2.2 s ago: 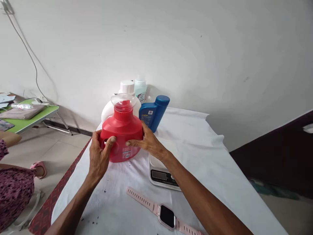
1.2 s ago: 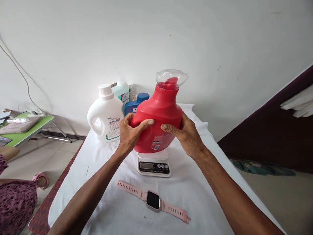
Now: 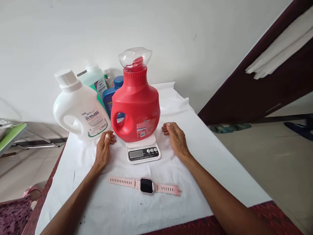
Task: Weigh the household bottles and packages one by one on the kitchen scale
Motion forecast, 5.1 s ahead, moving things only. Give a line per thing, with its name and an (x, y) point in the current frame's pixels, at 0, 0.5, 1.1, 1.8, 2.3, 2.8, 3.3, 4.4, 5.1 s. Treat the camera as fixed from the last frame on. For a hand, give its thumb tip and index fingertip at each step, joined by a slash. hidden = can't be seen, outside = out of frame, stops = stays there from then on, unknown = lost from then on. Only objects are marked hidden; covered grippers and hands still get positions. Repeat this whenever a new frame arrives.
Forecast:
red detergent bottle: (135, 106) (135, 106) (135, 106) (136, 110) (163, 75) (153, 79) (150, 75) (154, 72) (154, 72)
white detergent bottle: (81, 111) (81, 111) (81, 111) (81, 111) (81, 111) (81, 111) (81, 111) (81, 111) (83, 126)
left hand: (107, 133)/(114, 134) (110, 133)/(115, 135) (112, 135)/(116, 136) (137, 110)/(122, 118) (173, 68)/(157, 82) (157, 73)/(148, 81) (154, 83)/(143, 79) (74, 108)/(52, 107) (71, 122)/(66, 130)
right hand: (168, 122)/(163, 128) (167, 122)/(163, 128) (166, 123)/(163, 129) (169, 121)/(164, 128) (173, 121)/(169, 129) (172, 120)/(169, 129) (169, 120)/(165, 129) (162, 128)/(162, 129) (161, 127)/(161, 129)

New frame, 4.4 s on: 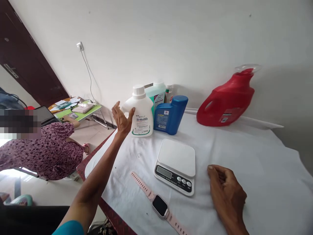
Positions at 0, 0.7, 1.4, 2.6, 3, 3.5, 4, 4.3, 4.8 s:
white detergent bottle: (139, 114) (135, 122) (190, 129) (196, 128) (196, 128) (196, 128) (192, 139) (219, 144) (232, 117)
left hand: (135, 108)/(124, 103) (131, 117)/(125, 120) (186, 127)/(174, 126) (155, 135)/(149, 143) (155, 136)/(150, 144) (154, 135)/(150, 144) (154, 136)/(149, 144) (154, 136)/(149, 145) (156, 136)/(150, 144)
right hand: (209, 166)/(210, 168) (209, 165)/(208, 167) (213, 166)/(210, 167) (206, 164)/(207, 166) (204, 164)/(207, 166) (153, 144)/(163, 136) (182, 132)/(176, 147) (269, 141)/(256, 166) (301, 111)/(270, 129)

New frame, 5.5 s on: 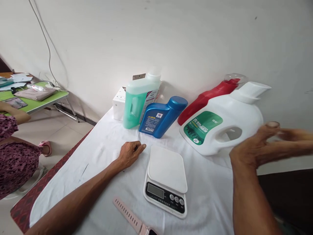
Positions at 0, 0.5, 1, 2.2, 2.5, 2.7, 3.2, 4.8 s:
blue oil bottle: (161, 117) (160, 118) (193, 129) (193, 150) (193, 150) (193, 150) (193, 150) (240, 156)
left hand: (144, 144)/(136, 152) (144, 145)/(135, 152) (144, 145)/(136, 153) (144, 146)/(136, 153) (144, 146)/(136, 153) (144, 146)/(136, 153) (145, 146)/(136, 154) (232, 162)/(218, 145)
right hand: (273, 119)/(258, 117) (154, 116)/(163, 111) (175, 129)/(191, 127) (208, 184)/(194, 183) (207, 181)/(195, 183) (204, 181)/(194, 185) (206, 181)/(194, 185) (270, 204)/(230, 204)

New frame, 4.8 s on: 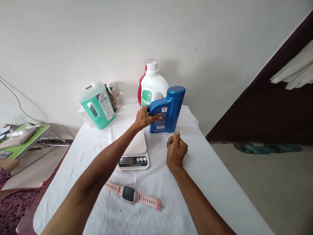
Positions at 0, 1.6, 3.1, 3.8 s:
translucent bottle of green liquid: (98, 106) (89, 118) (131, 114) (131, 114)
left hand: (163, 118)/(155, 111) (84, 112)/(77, 122) (98, 126)/(103, 136) (108, 138)/(106, 145)
right hand: (179, 130)/(170, 144) (168, 129)/(163, 142) (166, 128)/(163, 144) (164, 129)/(162, 144)

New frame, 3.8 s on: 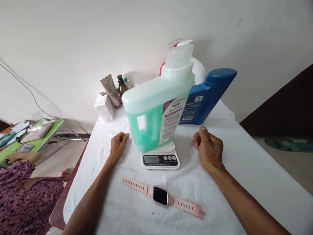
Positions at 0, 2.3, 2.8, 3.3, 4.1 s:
translucent bottle of green liquid: (158, 106) (222, 102) (216, 103) stops
small white carton: (104, 107) (104, 107) (102, 105) (114, 110) (156, 128)
left hand: (129, 134)/(126, 142) (190, 115)/(182, 110) (110, 108)/(93, 105) unknown
right hand: (201, 125)/(196, 143) (203, 110)/(222, 103) (193, 140)/(197, 149) (183, 136)/(183, 148) (190, 135)/(184, 144)

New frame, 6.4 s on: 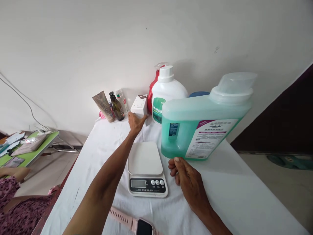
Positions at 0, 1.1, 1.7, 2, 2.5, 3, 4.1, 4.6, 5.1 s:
beige cosmetic tube: (104, 106) (103, 110) (130, 130) (142, 134) (138, 133) (138, 133) (138, 134) (140, 105) (157, 112)
right hand: (175, 156)/(169, 168) (172, 157)/(168, 169) (171, 159)/(167, 169) (172, 160)/(168, 170) (170, 159)/(167, 169) stops

